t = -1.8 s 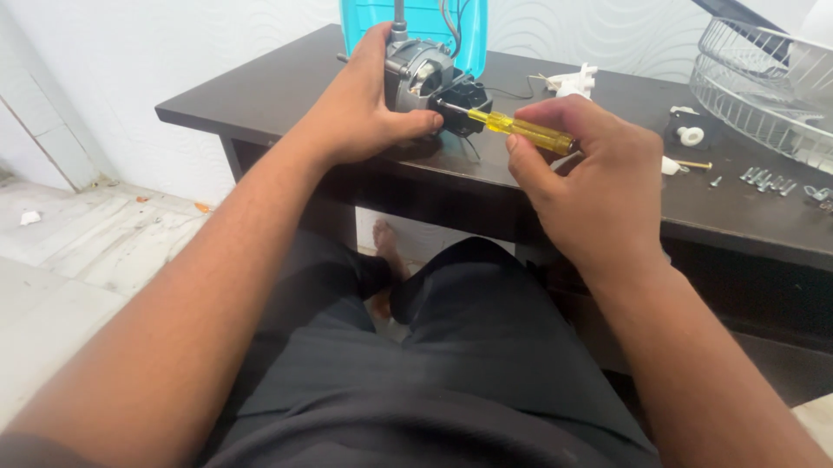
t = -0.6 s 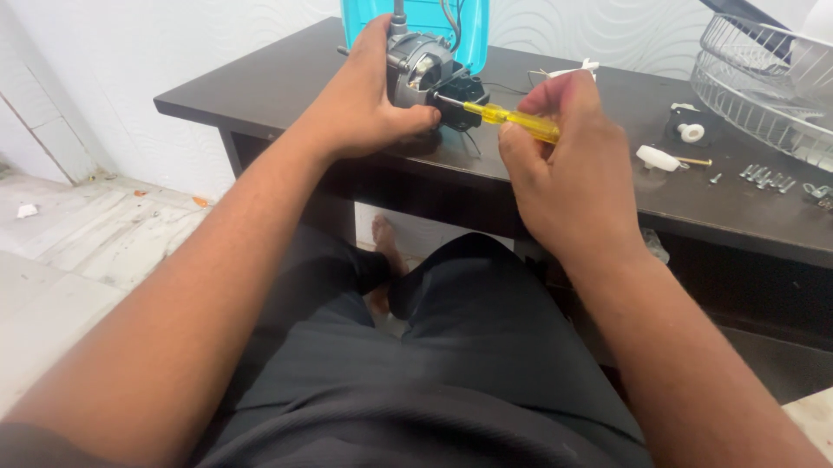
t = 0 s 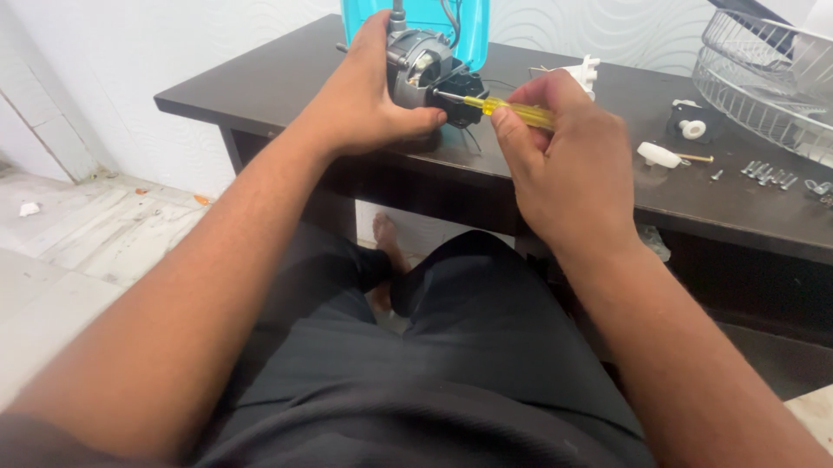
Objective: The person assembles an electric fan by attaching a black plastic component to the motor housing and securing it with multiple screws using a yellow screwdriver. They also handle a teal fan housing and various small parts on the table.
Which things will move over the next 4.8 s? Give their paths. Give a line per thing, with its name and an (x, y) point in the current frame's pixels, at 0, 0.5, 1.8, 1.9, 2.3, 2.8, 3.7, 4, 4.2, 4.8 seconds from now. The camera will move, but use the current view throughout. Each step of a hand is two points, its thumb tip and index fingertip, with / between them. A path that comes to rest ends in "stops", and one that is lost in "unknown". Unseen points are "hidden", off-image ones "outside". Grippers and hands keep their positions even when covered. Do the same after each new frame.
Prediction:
left hand: (436, 121)/(394, 9) (438, 131)/(386, 2) (439, 127)/(398, 10) (439, 128)/(395, 6) (439, 127)/(398, 13) (440, 125)/(397, 9) (439, 130)/(399, 14) (438, 131)/(398, 15) (436, 133)/(398, 13) (438, 145)/(397, 8)
right hand: (500, 112)/(518, 109) (499, 117)/(517, 108) (506, 115)/(523, 118) (513, 99)/(521, 112) (502, 116)/(523, 99) (503, 108)/(512, 124) (498, 114)/(517, 110) (506, 107)/(513, 115) (507, 132)/(535, 108) (498, 117)/(520, 115)

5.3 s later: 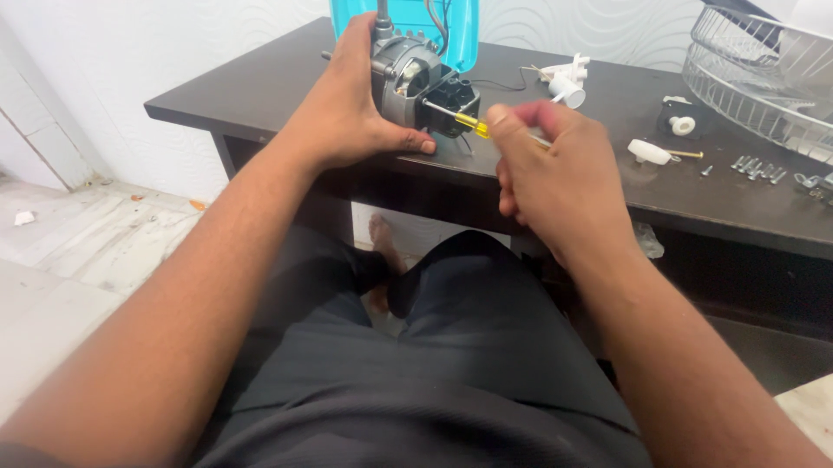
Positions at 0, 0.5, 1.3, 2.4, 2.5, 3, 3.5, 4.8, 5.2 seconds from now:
yellow-handled screwdriver: (483, 127) (482, 124) (481, 129) (526, 93) stops
left hand: (431, 151)/(387, 16) (432, 151)/(389, 17) (433, 142)/(391, 19) (410, 134)/(379, 17) stops
right hand: (491, 121)/(497, 140) (489, 113)/(493, 144) (490, 122)/(492, 150) (528, 101)/(533, 81) (529, 100)/(533, 79) (532, 107)/(537, 86) (526, 109)/(528, 91) (531, 104)/(530, 77) (526, 103)/(530, 81)

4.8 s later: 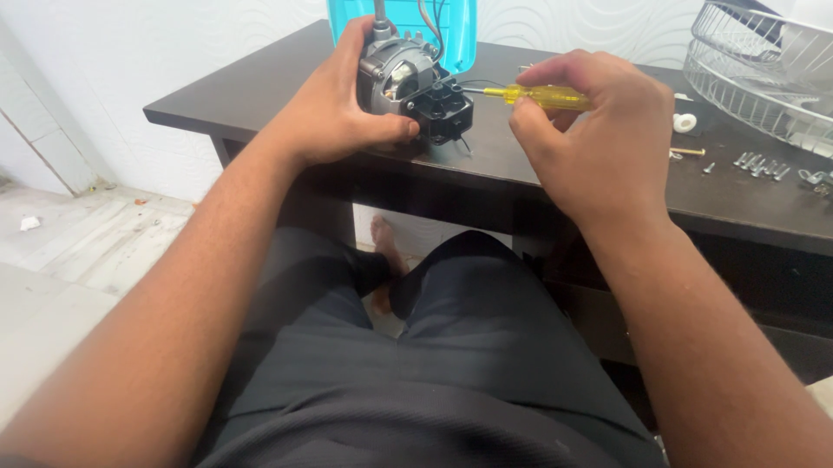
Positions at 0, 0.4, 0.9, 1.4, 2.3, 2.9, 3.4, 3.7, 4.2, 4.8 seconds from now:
yellow-handled screwdriver: (523, 95) (523, 95) (519, 102) (509, 119) (517, 125) (519, 126) (523, 121) (522, 122) (523, 125) (520, 129)
left hand: (409, 134)/(377, 18) (410, 133)/(376, 18) (408, 134)/(374, 18) (409, 135)/(376, 17) (409, 145)/(389, 18) stops
right hand: (529, 103)/(528, 75) (525, 102)/(528, 79) (515, 102)/(546, 98) (523, 131)/(541, 111) (534, 119)/(544, 139) (519, 129)/(534, 133) (523, 133)/(559, 112) (523, 126)/(537, 132) (527, 134)/(558, 106) (546, 105)/(524, 145)

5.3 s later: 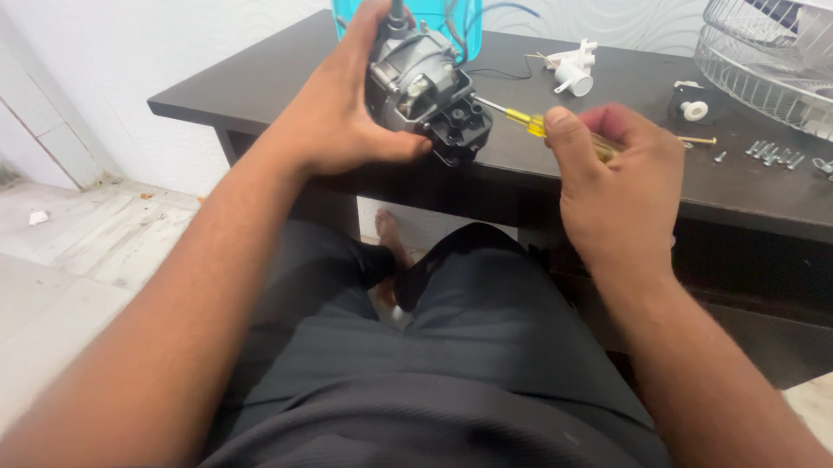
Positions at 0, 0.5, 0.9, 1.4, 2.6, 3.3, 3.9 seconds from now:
yellow-handled screwdriver: (539, 126) (544, 142) (536, 136) (533, 142) (508, 101) stops
left hand: (418, 148)/(394, 6) (424, 147)/outside (420, 145)/(411, 6) (422, 144)/(407, 4) (433, 150)/(392, 9) (426, 142)/(398, 9) (453, 90)/outside
right hand: (558, 116)/(560, 144) (548, 149)/(564, 154) (542, 132)/(548, 152) (550, 130)/(535, 160) (457, 138)/(489, 92) (453, 134)/(487, 93) (449, 128)/(492, 96)

